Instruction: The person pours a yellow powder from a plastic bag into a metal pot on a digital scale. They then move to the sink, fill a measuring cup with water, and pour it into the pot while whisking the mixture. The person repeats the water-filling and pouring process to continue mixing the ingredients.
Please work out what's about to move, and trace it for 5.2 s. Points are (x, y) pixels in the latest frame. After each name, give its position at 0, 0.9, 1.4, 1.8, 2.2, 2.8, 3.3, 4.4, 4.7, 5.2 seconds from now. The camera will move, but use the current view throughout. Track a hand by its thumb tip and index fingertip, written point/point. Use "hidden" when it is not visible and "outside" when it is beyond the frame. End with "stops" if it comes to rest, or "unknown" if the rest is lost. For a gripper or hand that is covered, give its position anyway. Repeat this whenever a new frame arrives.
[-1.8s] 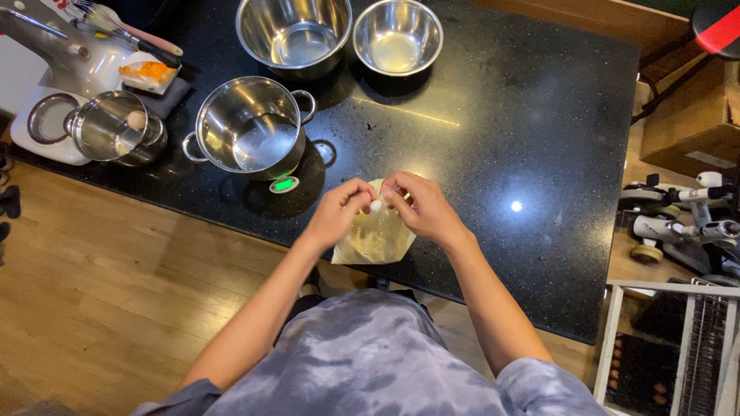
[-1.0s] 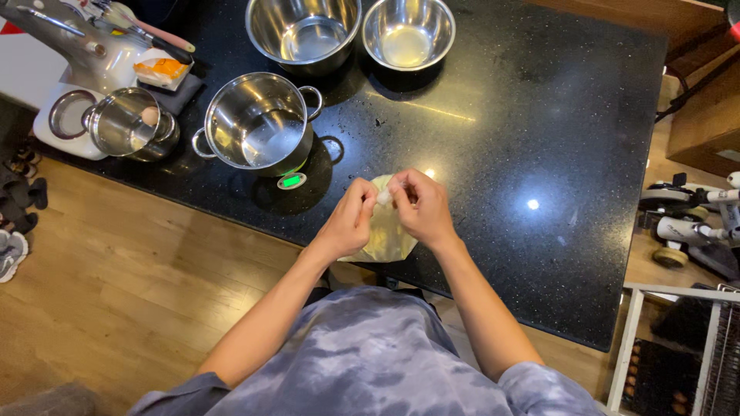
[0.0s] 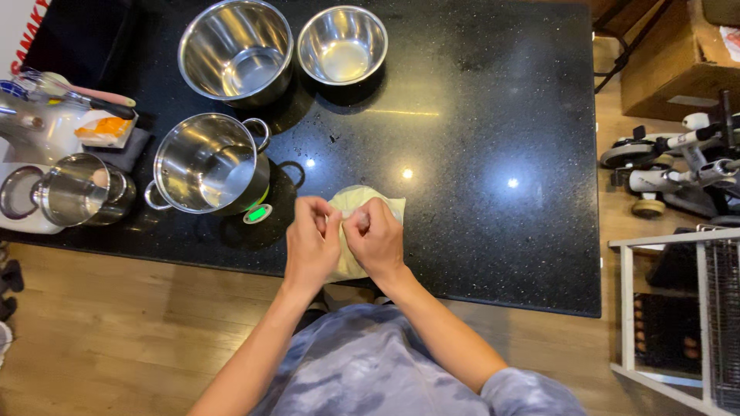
clear plastic bag of yellow powder: (351, 231) (347, 238) (341, 238) (343, 235) (343, 237) (343, 233) (345, 241) (345, 240) (338, 243) (336, 236)
left hand: (336, 212)/(325, 209) (312, 210)/(304, 206) (320, 199)/(315, 195) (309, 210)/(296, 199) (326, 225)/(325, 216) (325, 234)/(330, 244) (318, 239)/(314, 239) (341, 194)/(338, 180) (326, 192)/(319, 166) (315, 198)/(322, 198)
right hand: (352, 212)/(363, 215) (351, 215)/(359, 217) (346, 228)/(345, 221) (341, 234)/(343, 226) (345, 235)/(345, 229) (342, 249)/(347, 246) (367, 203)/(374, 206) (356, 160)/(350, 151) (338, 219)/(341, 191) (349, 205)/(354, 205)

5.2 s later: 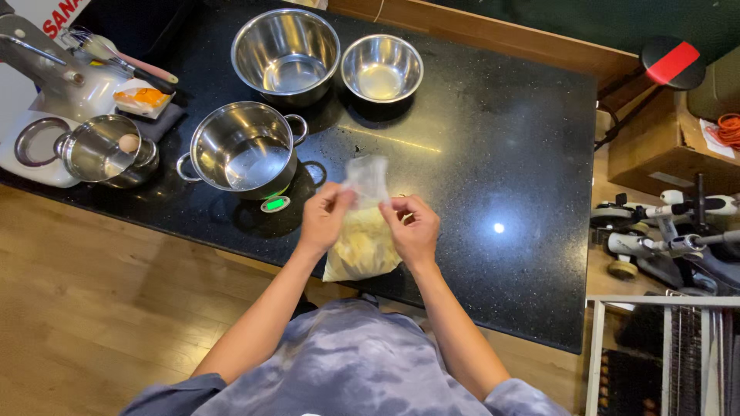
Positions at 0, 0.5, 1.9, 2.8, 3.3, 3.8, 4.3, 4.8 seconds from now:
clear plastic bag of yellow powder: (364, 231) (357, 228) (352, 228) (343, 218) (335, 198) (316, 174) (316, 166) (315, 161)
left hand: (352, 193)/(356, 195) (311, 174)/(324, 175) (315, 197)/(324, 186) (334, 238)/(320, 195) (289, 192)/(342, 181) (266, 178)/(319, 157) (257, 172)/(311, 148) (253, 168)/(310, 144)
right hand: (383, 205)/(386, 206) (383, 196)/(385, 196) (391, 211)/(388, 198) (372, 206)/(365, 201) (254, 126)/(277, 138) (216, 110)/(251, 113) (210, 107)/(245, 108) (211, 107)/(247, 108)

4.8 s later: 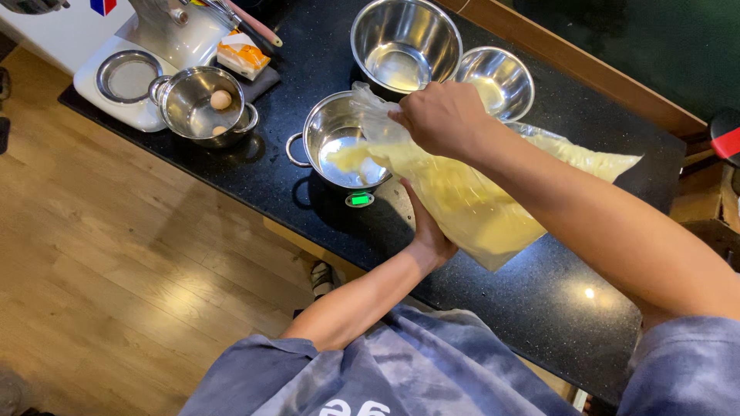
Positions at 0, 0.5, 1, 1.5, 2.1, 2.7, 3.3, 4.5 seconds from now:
left hand: (399, 181)/(454, 167) (399, 178)/(455, 163) (399, 179)/(459, 167) (400, 174)/(459, 164) (404, 172)/(461, 163) (406, 170)/(462, 161) (413, 164)/(467, 162) (412, 163)/(470, 160)
right hand: (391, 116)/(421, 123) (390, 118)/(423, 127) (396, 107)/(423, 114) (399, 110)/(423, 117) (400, 100)/(420, 106) (410, 101)/(423, 101) (403, 97)/(415, 105) (410, 94)/(412, 102)

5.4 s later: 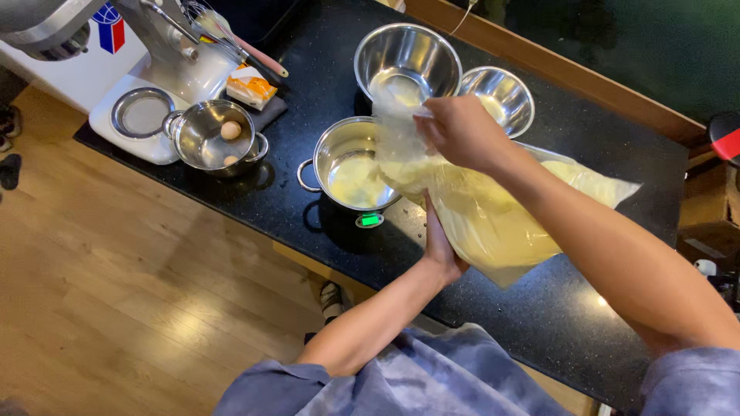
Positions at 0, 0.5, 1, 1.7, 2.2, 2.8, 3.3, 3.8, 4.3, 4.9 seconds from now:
right hand: (421, 122)/(424, 124) (423, 114)/(432, 121) (425, 125)/(427, 125) (423, 118)/(428, 127) (429, 116)/(431, 117) (424, 130)/(424, 132) (426, 125)/(428, 130) (428, 135)/(427, 134) (426, 133)/(428, 134) (425, 128)/(425, 126)

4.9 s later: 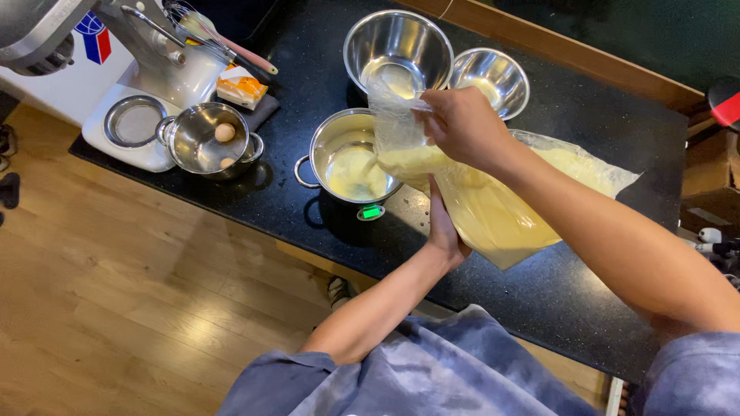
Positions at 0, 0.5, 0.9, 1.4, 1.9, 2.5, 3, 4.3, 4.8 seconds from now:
clear plastic bag of yellow powder: (495, 200) (494, 198) (480, 197) (448, 202) (449, 208) (454, 215) (456, 219) (483, 224) (495, 236)
left hand: (427, 175)/(477, 170) (429, 173)/(477, 164) (433, 183)/(467, 179) (433, 211)/(437, 200) (430, 223)/(431, 214) (426, 220)/(428, 217) (430, 219)/(430, 208) (449, 187)/(458, 159) (473, 200)/(490, 186)
right hand: (418, 115)/(419, 112) (422, 113)/(423, 110) (449, 123)/(441, 123) (489, 175)/(476, 178) (507, 195)/(489, 192) (509, 212)/(500, 204) (507, 221)/(501, 210) (530, 233)/(511, 218) (538, 241)/(523, 222)

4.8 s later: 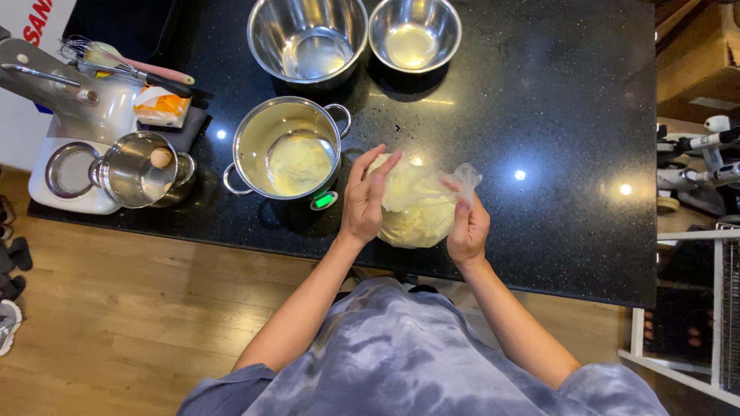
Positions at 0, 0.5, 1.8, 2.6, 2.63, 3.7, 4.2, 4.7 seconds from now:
clear plastic bag of yellow powder: (416, 206) (422, 204) (416, 197) (418, 196) (419, 195) (414, 194) (413, 197) (443, 195)
left hand: (378, 175)/(396, 155) (380, 183)/(387, 153) (369, 178)/(338, 138) (396, 183)/(385, 139) (397, 192)/(394, 149) (398, 165)/(368, 137) (372, 166)/(351, 181) (441, 157)/(413, 172)
right hand: (463, 199)/(449, 181) (477, 193)/(476, 158) (466, 208)/(464, 138) (454, 205)/(453, 132) (454, 204)/(453, 131) (448, 198)/(444, 133) (455, 181)/(474, 151) (521, 166)/(528, 177)

